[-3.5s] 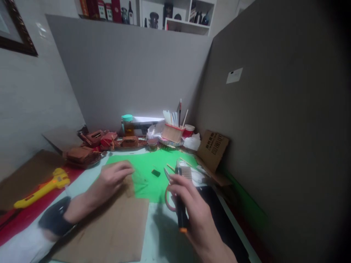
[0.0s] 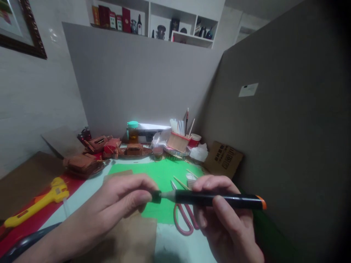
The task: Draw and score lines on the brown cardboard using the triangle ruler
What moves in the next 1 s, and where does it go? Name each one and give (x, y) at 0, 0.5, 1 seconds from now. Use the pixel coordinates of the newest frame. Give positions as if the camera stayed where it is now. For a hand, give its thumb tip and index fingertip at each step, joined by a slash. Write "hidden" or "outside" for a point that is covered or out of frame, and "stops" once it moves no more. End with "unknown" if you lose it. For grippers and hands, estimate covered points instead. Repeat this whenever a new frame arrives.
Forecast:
black marker with orange end: (215, 199) (217, 201) (224, 208)
left hand: (155, 190)/(155, 194) (161, 181)/(153, 208) (164, 180)/(152, 210)
right hand: (213, 189)/(205, 191) (212, 190)/(209, 196) (207, 199)/(207, 203)

